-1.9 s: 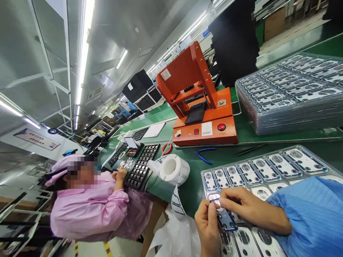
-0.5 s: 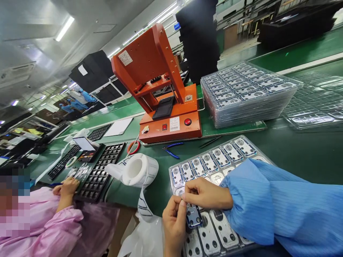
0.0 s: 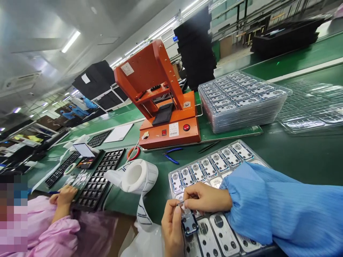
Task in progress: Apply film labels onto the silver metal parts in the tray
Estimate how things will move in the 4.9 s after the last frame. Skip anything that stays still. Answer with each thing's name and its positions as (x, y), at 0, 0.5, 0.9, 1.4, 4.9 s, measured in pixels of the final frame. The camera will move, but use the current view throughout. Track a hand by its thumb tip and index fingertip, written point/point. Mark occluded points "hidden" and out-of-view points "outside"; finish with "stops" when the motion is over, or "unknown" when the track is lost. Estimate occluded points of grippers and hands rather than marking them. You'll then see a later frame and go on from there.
silver metal plate with holes: (188, 218) (189, 220) (180, 217) (178, 219) (184, 208)
left hand: (177, 206)/(182, 211) (177, 206)/(181, 217) (167, 207)/(172, 216) (165, 209)/(170, 216) (178, 195)/(180, 195)
right hand: (186, 207)/(188, 208) (186, 205)/(190, 207) (186, 214)/(190, 215) (192, 229)/(192, 227) unknown

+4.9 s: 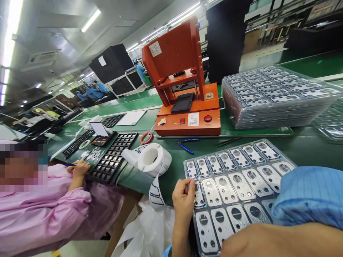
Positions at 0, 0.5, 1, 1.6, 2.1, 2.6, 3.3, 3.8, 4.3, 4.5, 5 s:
silver metal plate with holes: (198, 194) (198, 194) (196, 185) stops
clear film label with dark edges: hidden hidden hidden (154, 200) (154, 200) (152, 202) (144, 195) (146, 198) (152, 198) (151, 198) (162, 185)
white backing strip of label roll: (156, 193) (156, 193) (156, 193) (156, 195) (153, 195) (151, 198) (146, 190) (149, 193) (153, 191) (152, 192) (159, 193)
left hand: (194, 182)/(194, 182) (192, 180)/(193, 182) (190, 174)/(191, 175) (156, 213)/(153, 213) (156, 207)/(159, 202) (152, 206)/(154, 204) (144, 199)/(145, 197) unknown

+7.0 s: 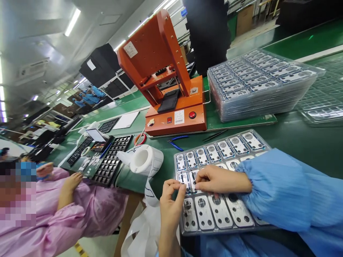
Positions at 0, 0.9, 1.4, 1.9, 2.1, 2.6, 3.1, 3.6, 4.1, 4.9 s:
left hand: (183, 186)/(183, 191) (189, 187)/(189, 191) (191, 187)/(192, 190) (191, 187)/(192, 189) (191, 187)/(192, 189) (191, 187)/(192, 189) (191, 188)/(192, 188) (191, 188)/(192, 188) (190, 189)/(192, 190) (189, 190)/(191, 189)
right hand: (196, 188)/(201, 192) (200, 185)/(203, 190) (201, 185)/(204, 189) (201, 185)/(204, 190) (201, 185)/(204, 190) (200, 185)/(203, 191) (200, 185)/(204, 190) (203, 185)/(205, 189) (202, 188)/(206, 190) (202, 188)/(204, 189)

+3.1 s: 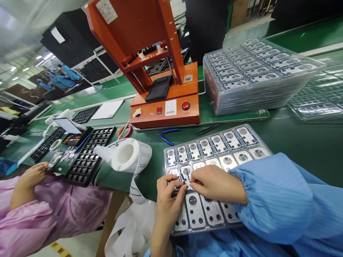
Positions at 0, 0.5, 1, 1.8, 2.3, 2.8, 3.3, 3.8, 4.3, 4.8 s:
silver metal plate with holes: (187, 177) (187, 177) (187, 177) (187, 177) (187, 177) (187, 177) (187, 177) (187, 177) (186, 175) (181, 175)
left hand: (182, 186)/(183, 186) (183, 186)/(183, 185) (180, 187)/(183, 188) (179, 188)/(181, 187) (180, 187)/(181, 186) (180, 187)/(181, 187) (181, 187)/(181, 187) (180, 186)/(180, 187) (179, 185)/(181, 184) (173, 188)/(176, 185)
right hand: (192, 183)/(196, 187) (195, 182)/(197, 186) (194, 185)/(198, 187) (194, 186)/(196, 186) (194, 184)/(195, 184) (194, 184)/(194, 184) (190, 186)/(193, 185) (189, 186)/(193, 184) (188, 184)/(192, 181) (189, 181)/(191, 180)

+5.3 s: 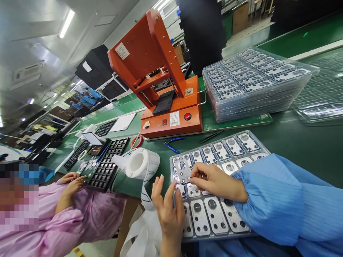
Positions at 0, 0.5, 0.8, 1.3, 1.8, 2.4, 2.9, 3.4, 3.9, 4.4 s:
silver metal plate with holes: (185, 176) (183, 176) (183, 175) (183, 179) (183, 183) stops
clear film label with dark edges: (185, 176) (183, 176) (183, 175) (183, 179) (183, 183) stops
left hand: (176, 192)/(175, 183) (178, 187)/(178, 180) (179, 187)/(179, 180) (182, 186)/(181, 184) (180, 188)/(182, 188) (181, 189)/(184, 191) (181, 189)/(183, 191) (181, 188)/(183, 190) (180, 189)/(181, 189) (176, 191)/(179, 189)
right hand: (190, 180)/(193, 180) (190, 184)/(193, 184) (190, 183)/(193, 183) (191, 185)/(194, 186) (192, 191)/(195, 192) (192, 192)/(197, 196) (193, 192)/(197, 195) (192, 192)/(196, 194) (191, 192)/(195, 193) (191, 191)/(194, 191)

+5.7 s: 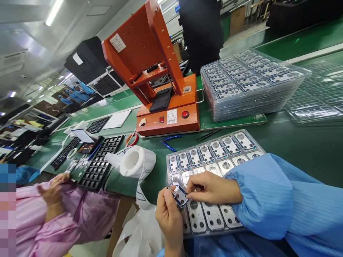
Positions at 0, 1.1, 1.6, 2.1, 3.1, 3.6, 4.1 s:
silver metal plate with holes: (179, 193) (181, 199) (181, 198) (182, 199) (194, 207) (192, 204) (195, 208)
clear film label with dark edges: (179, 193) (181, 199) (181, 198) (182, 199) (194, 207) (192, 204) (195, 208)
left hand: (167, 192)/(173, 190) (168, 195)/(177, 198) (166, 194)/(174, 197) (169, 193)/(177, 198) (181, 194)/(186, 206) (177, 193)/(184, 205) (185, 193)/(187, 200)
right hand: (190, 198)/(190, 197) (189, 199)/(193, 203) (187, 190)/(191, 196) (187, 199)/(192, 201) (187, 193)/(192, 198) (188, 202)/(200, 198) (190, 205)/(201, 204)

